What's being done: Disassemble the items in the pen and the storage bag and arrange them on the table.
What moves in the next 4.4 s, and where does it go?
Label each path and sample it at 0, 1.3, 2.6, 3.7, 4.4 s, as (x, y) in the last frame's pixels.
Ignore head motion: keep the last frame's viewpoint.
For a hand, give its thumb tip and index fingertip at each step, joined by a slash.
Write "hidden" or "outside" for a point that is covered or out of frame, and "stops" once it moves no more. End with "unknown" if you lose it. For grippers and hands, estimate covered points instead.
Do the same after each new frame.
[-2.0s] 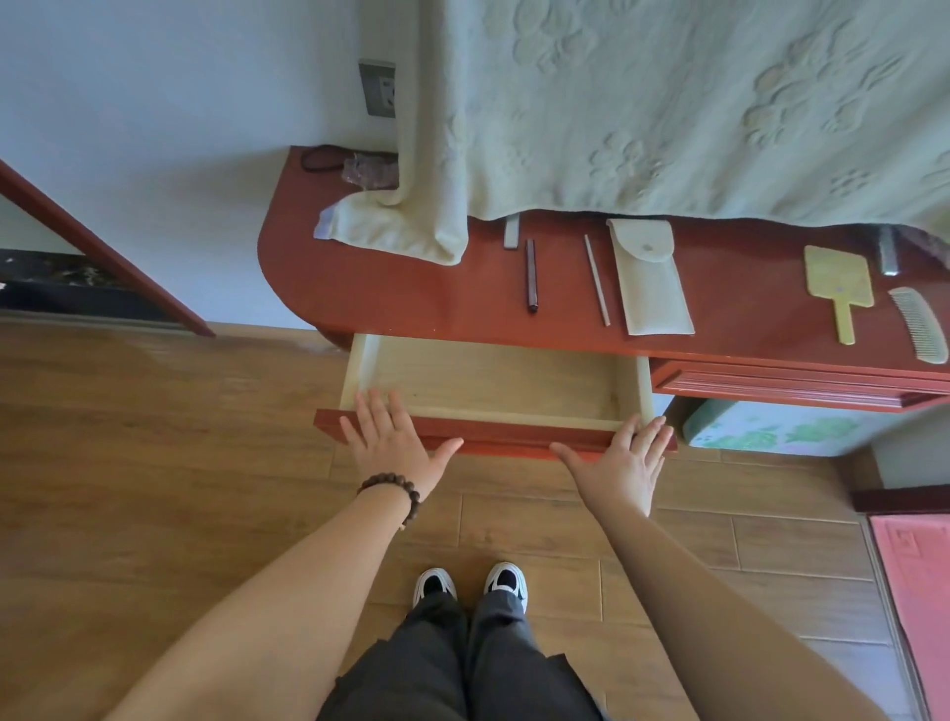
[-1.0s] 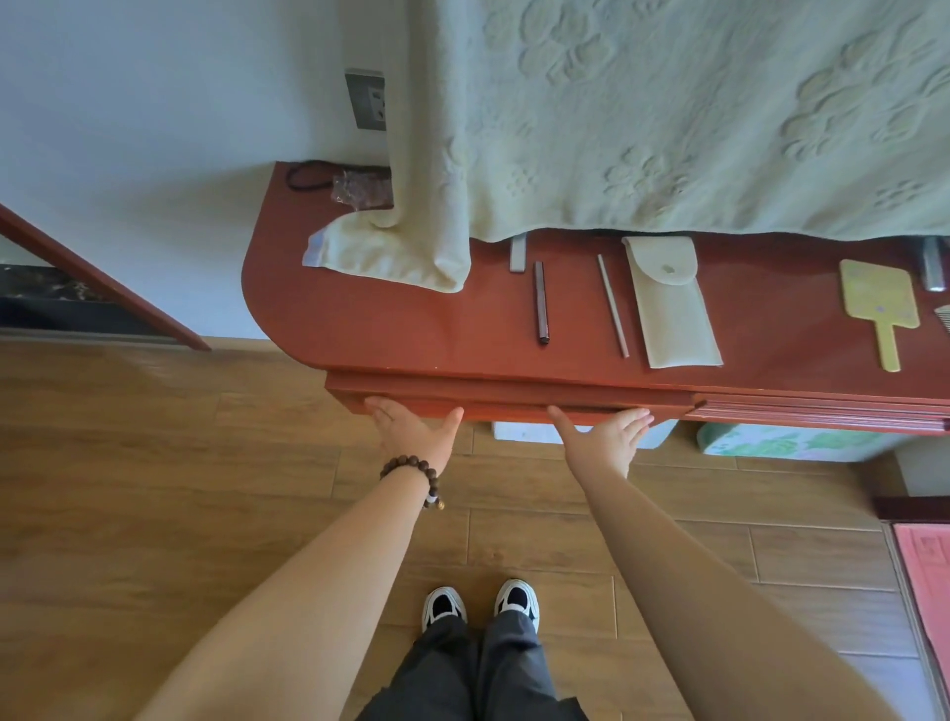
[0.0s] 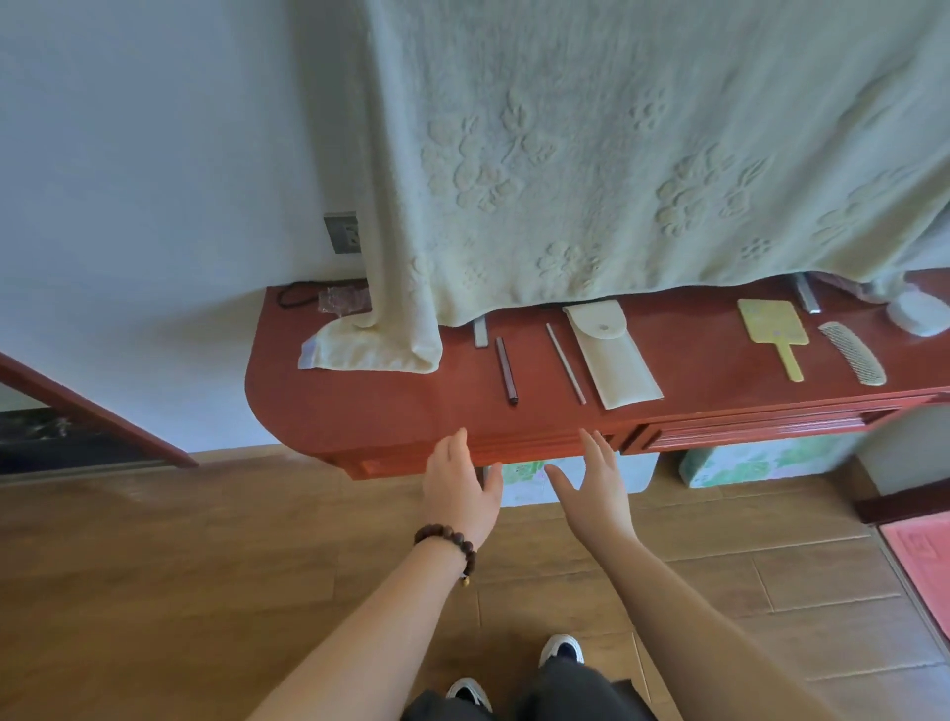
dark maroon pen: (506, 370) (530, 357) (505, 347) (498, 351) hidden
thin white pen: (566, 363) (566, 363) (566, 363) (544, 362) (553, 359)
left hand: (493, 454)/(458, 423) (530, 362)/(525, 376) (512, 357)/(497, 360) (502, 360)/(483, 360) (553, 327)/(550, 323)
right hand: (551, 461)/(583, 424) (552, 329)/(551, 316) (523, 351)/(525, 345) (563, 363)/(561, 359) (557, 349)/(560, 348)

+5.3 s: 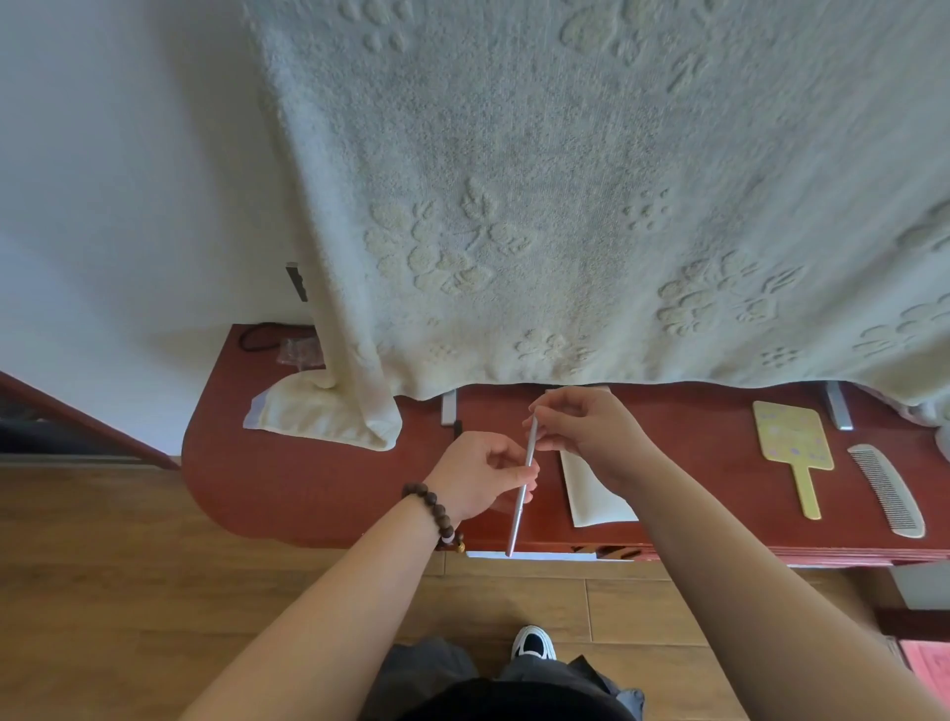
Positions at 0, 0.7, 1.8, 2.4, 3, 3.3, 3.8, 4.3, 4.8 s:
thin white pen: (522, 486) (513, 473) (513, 453) (506, 453) (515, 441) stops
small white pen cap: hidden (550, 437) (550, 463) (528, 464) stops
cream snap pouch: (591, 476) (591, 476) (591, 476) (591, 476) (591, 476) (585, 458) (641, 491) (880, 542) (940, 556)
left hand: (535, 469)/(534, 471) (524, 458)/(520, 452) (521, 469)/(505, 466) (515, 468)/(498, 464) (528, 465)/(522, 459) (539, 468)/(530, 449) (616, 472)/(599, 432) (739, 493)/(721, 453) (767, 494)/(737, 441)
right hand: (538, 413)/(530, 413) (553, 425)/(550, 424) (549, 448)/(550, 447) (527, 447)/(530, 446) (578, 468)/(632, 432) (579, 476)/(615, 466) (625, 499)/(641, 485) (753, 477)/(735, 404) (796, 438)/(767, 424)

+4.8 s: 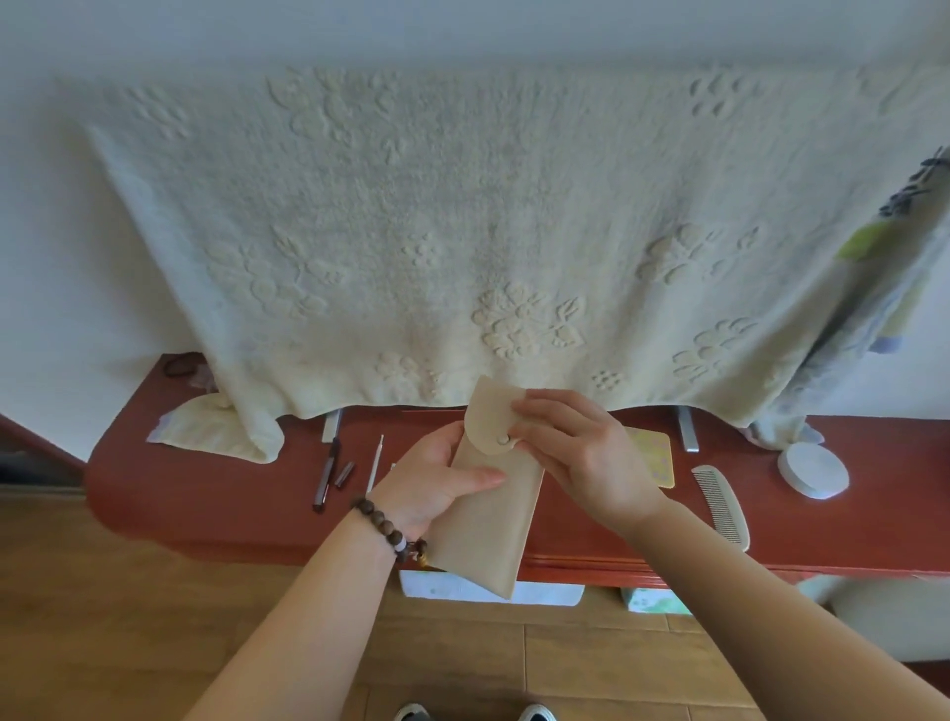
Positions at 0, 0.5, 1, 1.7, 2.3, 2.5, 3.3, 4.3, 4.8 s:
cream snap pouch: (490, 491) (452, 494) (423, 476) (418, 488) (400, 508) (393, 516) (333, 558) (342, 535) (366, 527)
slim brush in clear sleeve: hidden hidden hidden (417, 396) (405, 388) (397, 395) (431, 480) (429, 459) (461, 444)
wider brush in clear sleeve: hidden hidden hidden (384, 395) (371, 386) (361, 392) (421, 475) (448, 448) (474, 436)
left hand: (505, 480)/(505, 440) (460, 495)/(461, 444) (436, 477)/(431, 430) (428, 485)/(424, 442) (404, 507)/(399, 470) (396, 519)/(390, 482) (342, 563)/(331, 534) (353, 539)/(341, 517) (375, 532)/(364, 507)
right hand: (524, 431)/(517, 422) (497, 390)/(494, 398) (442, 419)/(454, 388) (458, 357)/(465, 353) (456, 341)/(461, 346) (450, 350)/(455, 356) (453, 442)/(455, 448) (419, 505)/(433, 461) (453, 486)/(470, 445)

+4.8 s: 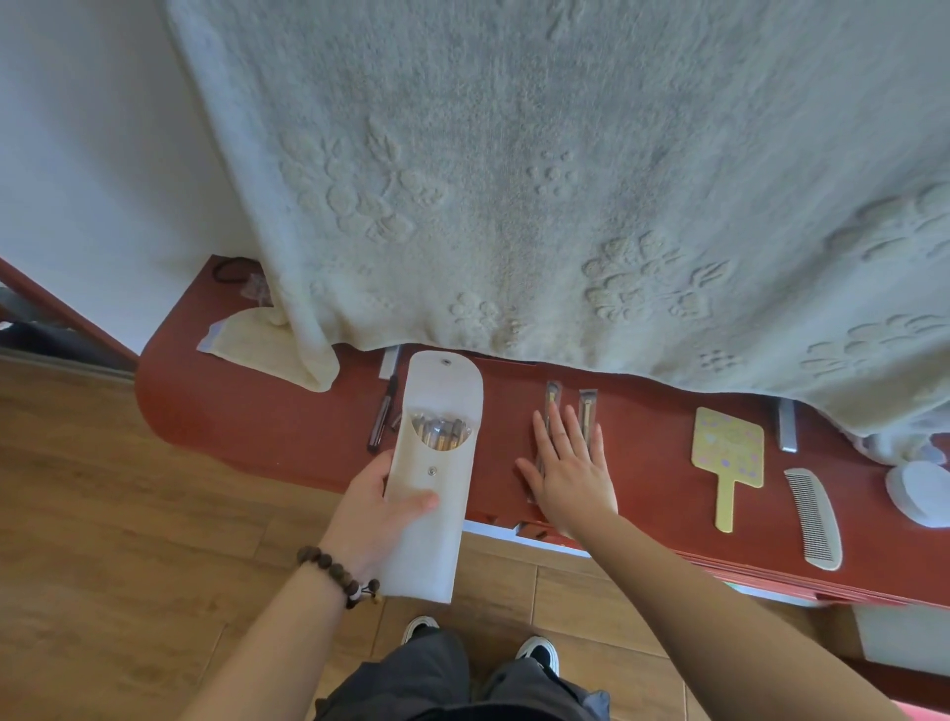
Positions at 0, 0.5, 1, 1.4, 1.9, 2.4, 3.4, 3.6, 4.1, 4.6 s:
cream snap pouch: (430, 488) (460, 474) (476, 452) (486, 446) (483, 449) (475, 440) (495, 427) stops
slim brush in clear sleeve: (549, 416) (549, 437) stops
wider brush in clear sleeve: (586, 421) (586, 441) stops
white comb: (813, 517) (813, 517) (813, 517) (813, 517) (813, 517) (813, 517) (813, 517) (813, 517) (813, 517) (836, 517)
left hand: (440, 494)/(429, 464) (472, 484)/(466, 445) (484, 426)/(487, 402) (492, 410)/(498, 394) (491, 427)/(488, 398) (476, 429)/(466, 401) (401, 467)/(393, 425) (420, 465)/(414, 421) (606, 492)/(605, 455) (770, 543)/(750, 477)
right hand: (526, 455)/(541, 408) (519, 325)/(510, 324) (502, 375)/(490, 367) (509, 381)/(492, 369) (509, 411)/(481, 387) (488, 472)/(492, 454) (451, 477)/(476, 425) (449, 471)/(475, 420) (673, 522)/(705, 481) (800, 553)/(816, 505)

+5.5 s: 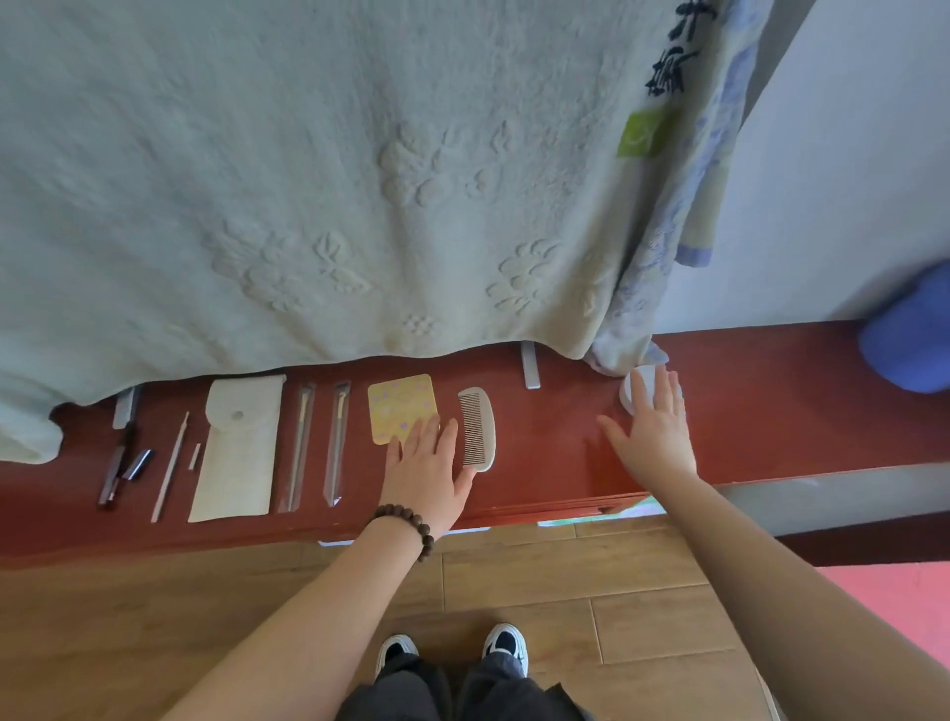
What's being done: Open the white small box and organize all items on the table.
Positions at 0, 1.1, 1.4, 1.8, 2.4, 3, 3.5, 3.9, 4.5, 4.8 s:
white comb: (477, 430) (477, 430) (477, 430) (477, 430) (477, 430) (477, 430) (477, 430) (477, 430) (478, 423) (496, 417)
small round white box: (641, 391) (533, 389) (518, 404) (505, 409) (537, 407) (547, 421) stops
left hand: (471, 458)/(450, 413) (554, 447)/(519, 351) (521, 468)/(506, 370) (484, 469)/(494, 390) (497, 458)/(479, 382) (446, 467)/(433, 417) (443, 463)/(434, 418) (424, 468)/(415, 425) (440, 507)/(415, 445) (447, 499)/(428, 436)
right hand: (600, 411)/(637, 366) (529, 403)/(527, 357) (529, 394)/(504, 375) (538, 334)/(520, 370) (583, 342)/(564, 350) (562, 372)/(559, 376) (520, 445)/(572, 382) (520, 441)/(578, 381) (441, 502)/(472, 450) (464, 493)/(487, 436)

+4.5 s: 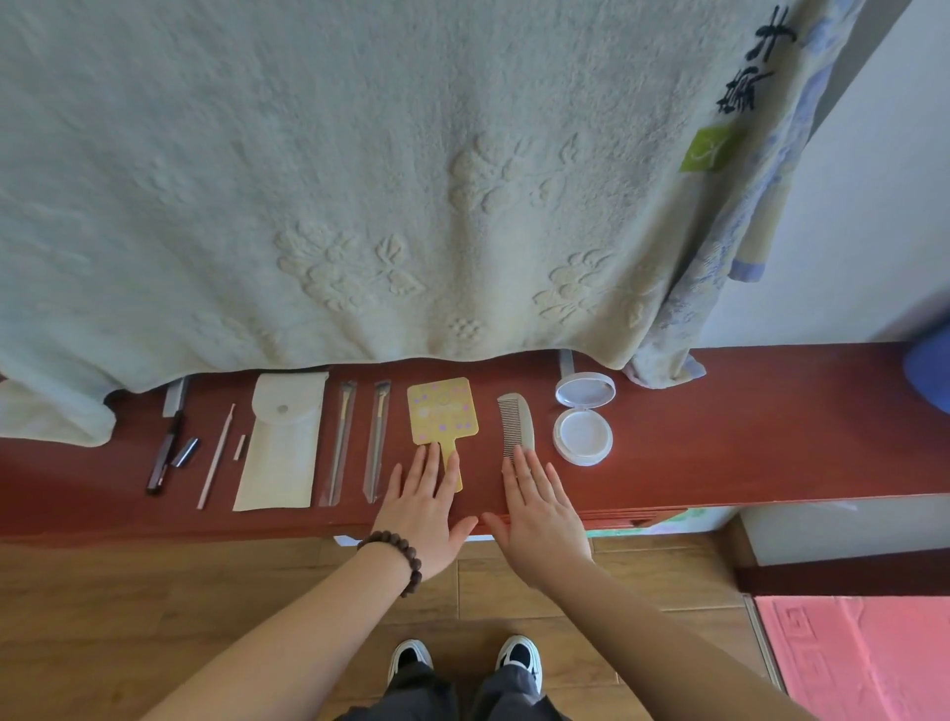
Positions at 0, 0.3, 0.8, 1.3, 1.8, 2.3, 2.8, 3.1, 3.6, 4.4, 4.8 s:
cream snap pouch: (281, 442) (281, 442) (281, 442) (281, 442) (281, 442) (281, 442) (281, 442) (281, 442) (269, 437) (304, 437) (304, 437)
slim brush in clear sleeve: (338, 443) (338, 443) (338, 443) (338, 443) (334, 437) (365, 434) stops
wider brush in clear sleeve: (376, 442) (376, 442) (376, 442) (376, 442) (363, 432) (407, 428) (410, 436) stops
yellow hand mirror: (442, 415) (454, 410) (464, 414) stops
left hand: (477, 510)/(453, 447) (484, 502)/(466, 439) (481, 507)/(472, 444) (419, 486)/(403, 435) (349, 500)/(338, 453) (375, 494)/(368, 447) (347, 502)/(331, 454) (264, 498)/(243, 449) (178, 477)/(169, 428) (188, 494)/(193, 445) (209, 509)/(212, 458)
right hand: (480, 504)/(509, 455) (505, 496)/(525, 442) (501, 505)/(517, 445) (483, 489)/(504, 438) (359, 500)/(364, 450) (393, 494)/(400, 446) (378, 496)/(384, 445) (298, 506)/(307, 454) (239, 480)/(258, 430) (206, 483)/(216, 436) (217, 487)/(234, 442)

